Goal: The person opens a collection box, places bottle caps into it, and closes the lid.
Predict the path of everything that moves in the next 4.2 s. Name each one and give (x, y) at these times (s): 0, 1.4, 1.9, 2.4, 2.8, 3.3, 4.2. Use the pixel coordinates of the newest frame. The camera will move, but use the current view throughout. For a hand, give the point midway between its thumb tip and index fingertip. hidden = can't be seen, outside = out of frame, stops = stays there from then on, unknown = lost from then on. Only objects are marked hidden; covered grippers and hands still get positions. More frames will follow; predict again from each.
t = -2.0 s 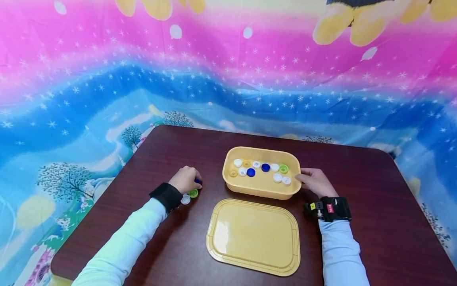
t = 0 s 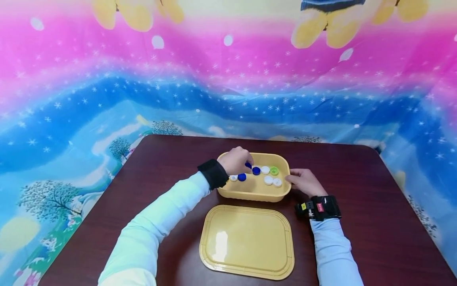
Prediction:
blue bottle cap: (248, 165) (261, 179) (260, 179) (259, 179) (256, 180) stops
left hand: (254, 170) (259, 182) (258, 182) (258, 180) (255, 176) (239, 165) (187, 185)

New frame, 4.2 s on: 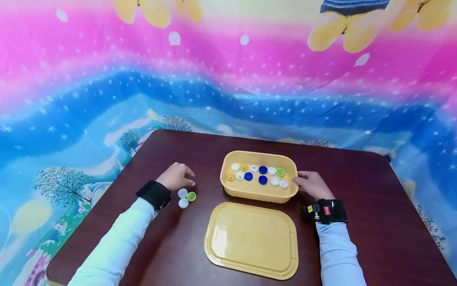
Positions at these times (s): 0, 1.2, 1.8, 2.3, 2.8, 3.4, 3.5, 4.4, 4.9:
white bottle cap: (183, 193) (183, 191) (183, 178) (205, 163) (243, 164) (273, 175) (275, 178) hidden hidden
left hand: (195, 181) (188, 191) (189, 178) (212, 164) (249, 168) (276, 180) (278, 182) (289, 194) (289, 195)

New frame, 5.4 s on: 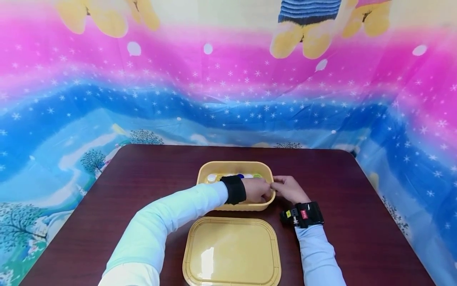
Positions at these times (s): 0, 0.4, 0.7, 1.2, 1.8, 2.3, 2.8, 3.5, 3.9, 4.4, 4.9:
green bottle cap: (164, 214) (164, 214) (164, 214) (164, 214) (164, 214) (164, 215) (165, 213) (168, 211) (169, 207) (192, 194) (218, 179)
left hand: (265, 201) (259, 195) (249, 186) (215, 180) (180, 199) (174, 213) (174, 217) (173, 214) (176, 210) (189, 194) (227, 183)

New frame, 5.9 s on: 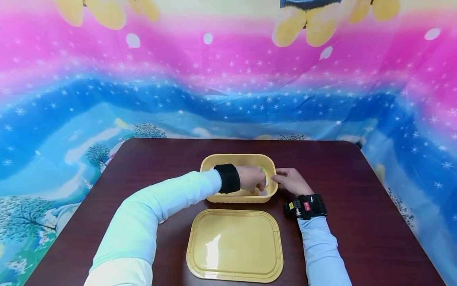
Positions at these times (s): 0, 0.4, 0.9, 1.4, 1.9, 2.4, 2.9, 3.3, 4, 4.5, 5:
left hand: (256, 191) (258, 192) (259, 193) (258, 191) (249, 183) (218, 178) (179, 181) (164, 194) (165, 211) stops

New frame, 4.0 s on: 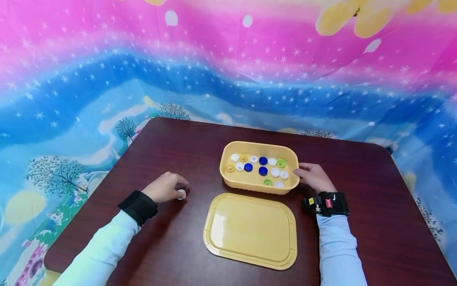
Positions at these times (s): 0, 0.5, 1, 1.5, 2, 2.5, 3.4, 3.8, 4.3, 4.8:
white bottle cap: (181, 194) (182, 193) (182, 193) (185, 190) (196, 171) (228, 163) (261, 164) (261, 167) hidden hidden
left hand: (187, 192) (188, 195) (187, 195) (190, 192) (202, 173) (234, 165) (264, 170) (260, 166) (261, 171) (263, 173)

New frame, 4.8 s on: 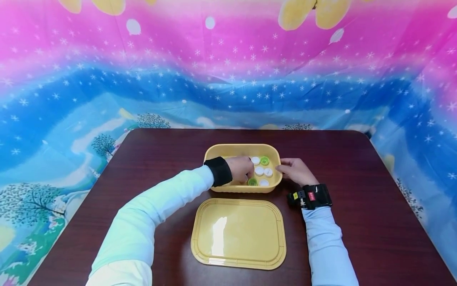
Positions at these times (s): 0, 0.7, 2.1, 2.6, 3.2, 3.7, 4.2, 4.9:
left hand: (243, 174) (244, 176) (205, 158) (206, 161) (206, 161) (204, 158) (188, 159) (197, 219)
right hand: (277, 164) (278, 164) (278, 164) (278, 164) (277, 163) (279, 162) (289, 169) (282, 230)

